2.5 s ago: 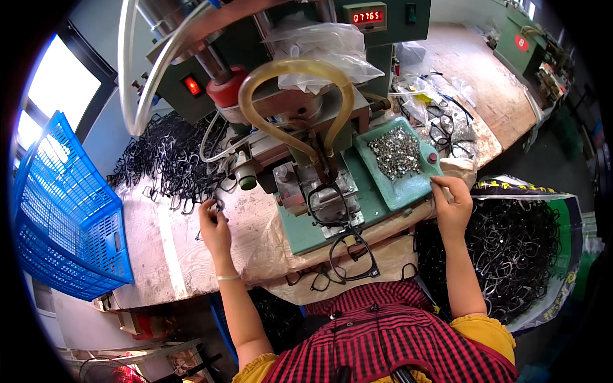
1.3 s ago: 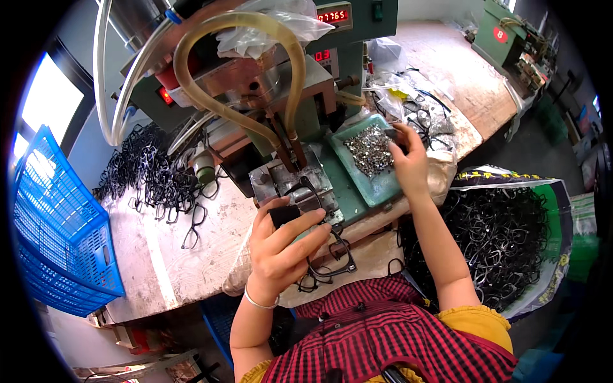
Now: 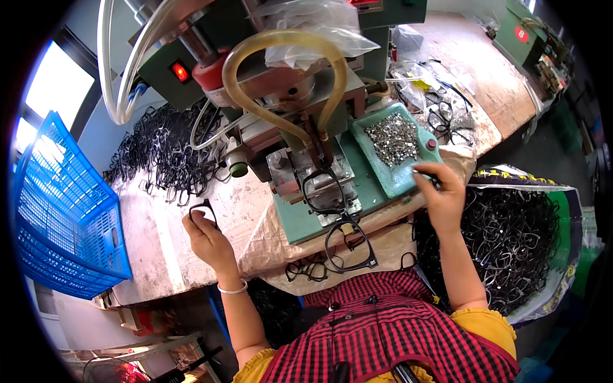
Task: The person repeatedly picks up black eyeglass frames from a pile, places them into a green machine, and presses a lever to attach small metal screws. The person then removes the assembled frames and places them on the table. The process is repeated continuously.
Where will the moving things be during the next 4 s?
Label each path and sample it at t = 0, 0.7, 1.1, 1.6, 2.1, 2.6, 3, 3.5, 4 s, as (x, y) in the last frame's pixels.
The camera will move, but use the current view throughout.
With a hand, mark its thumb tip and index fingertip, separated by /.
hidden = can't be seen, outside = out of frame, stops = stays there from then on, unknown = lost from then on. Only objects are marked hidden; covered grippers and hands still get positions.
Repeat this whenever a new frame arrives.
black eyeglass frame: (203, 214) (220, 229) (337, 216) (337, 218) (337, 218) (337, 218) (337, 218) hidden hidden
black eyeglass frame: hidden hidden hidden hidden (241, 179) (230, 215) (221, 206) (213, 161) (328, 208)
left hand: (198, 213)/(205, 214) (217, 235)/(220, 221) (338, 230)/(346, 215) (289, 231)/(284, 218) (255, 183)/(251, 177) (223, 211)/(223, 215) (206, 206)/(202, 204) (213, 170)/(205, 156) (330, 224)/(332, 219)
right hand: (415, 176)/(416, 167) (325, 165)/(336, 126) (418, 143)/(423, 122) (402, 150)/(403, 146) (409, 150)/(408, 143) (403, 156)/(401, 149) (341, 155)/(340, 145) (322, 166)/(336, 125) (370, 151)/(373, 111)

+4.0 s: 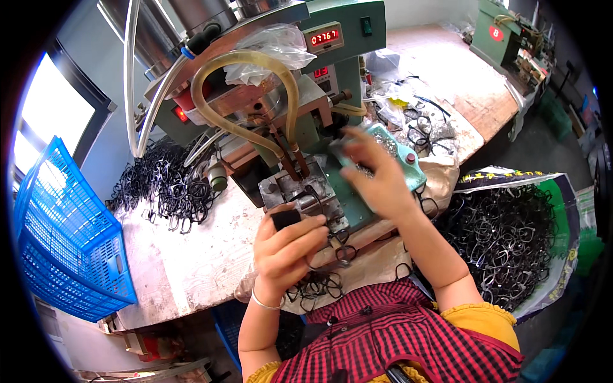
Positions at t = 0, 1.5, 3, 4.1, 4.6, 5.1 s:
black eyeglass frame: (321, 225) (344, 232) hidden hidden hidden hidden
black eyeglass frame: hidden hidden hidden (202, 217) (230, 244) (320, 230)
left hand: (320, 236)/(320, 231) (216, 216)/(213, 212) (317, 228)/(343, 233) (211, 206)/(207, 205) (216, 264)/(217, 253) (354, 258)/(341, 252)
right hand: (353, 171)/(354, 134) (400, 187)/(399, 180) (379, 164)/(381, 157) (352, 174)/(350, 165) (313, 183)/(315, 155) (366, 157)/(369, 153)

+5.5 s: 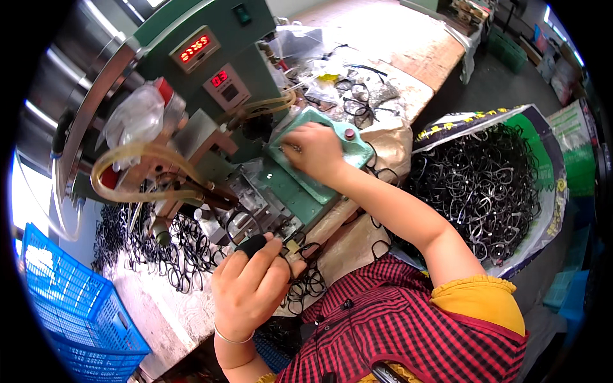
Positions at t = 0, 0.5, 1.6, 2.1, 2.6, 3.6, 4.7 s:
black eyeglass frame: hidden hidden (190, 264) (140, 250) (200, 274) (261, 252) (261, 252)
left hand: (299, 260)/(278, 267) (171, 327)/(172, 320) (183, 266)/(181, 257) (136, 265)/(132, 245) (207, 266)/(207, 261) (184, 312)/(173, 302) (163, 284)/(162, 274)
right hand: (287, 146)/(289, 144) (321, 136)/(320, 135) (247, 195)/(242, 163) (235, 202)/(232, 168) (249, 228)/(227, 175) (283, 166)/(282, 159) (243, 196)/(241, 166)

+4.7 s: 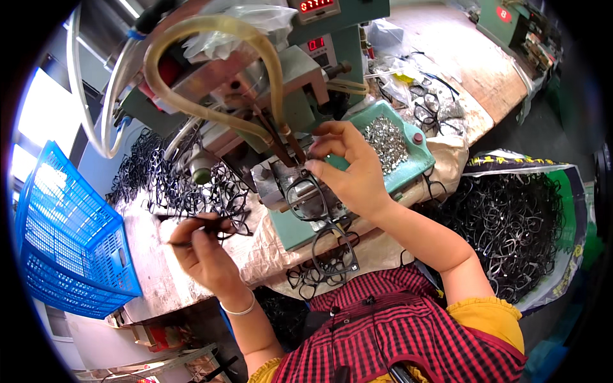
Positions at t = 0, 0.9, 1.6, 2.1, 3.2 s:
black eyeglass frame: (206, 231) (316, 231) (315, 229) (315, 229) hidden
black eyeglass frame: hidden hidden hidden (209, 223) (323, 221)
left hand: (193, 232)/(195, 221) (324, 228)/(328, 222) (231, 220)/(227, 218) (206, 228)/(209, 227) (329, 228)/(328, 220)
right hand: (312, 165)/(319, 135) (370, 149)/(367, 141) (380, 139)/(378, 135) (358, 162)/(357, 154) (385, 147)/(387, 143)

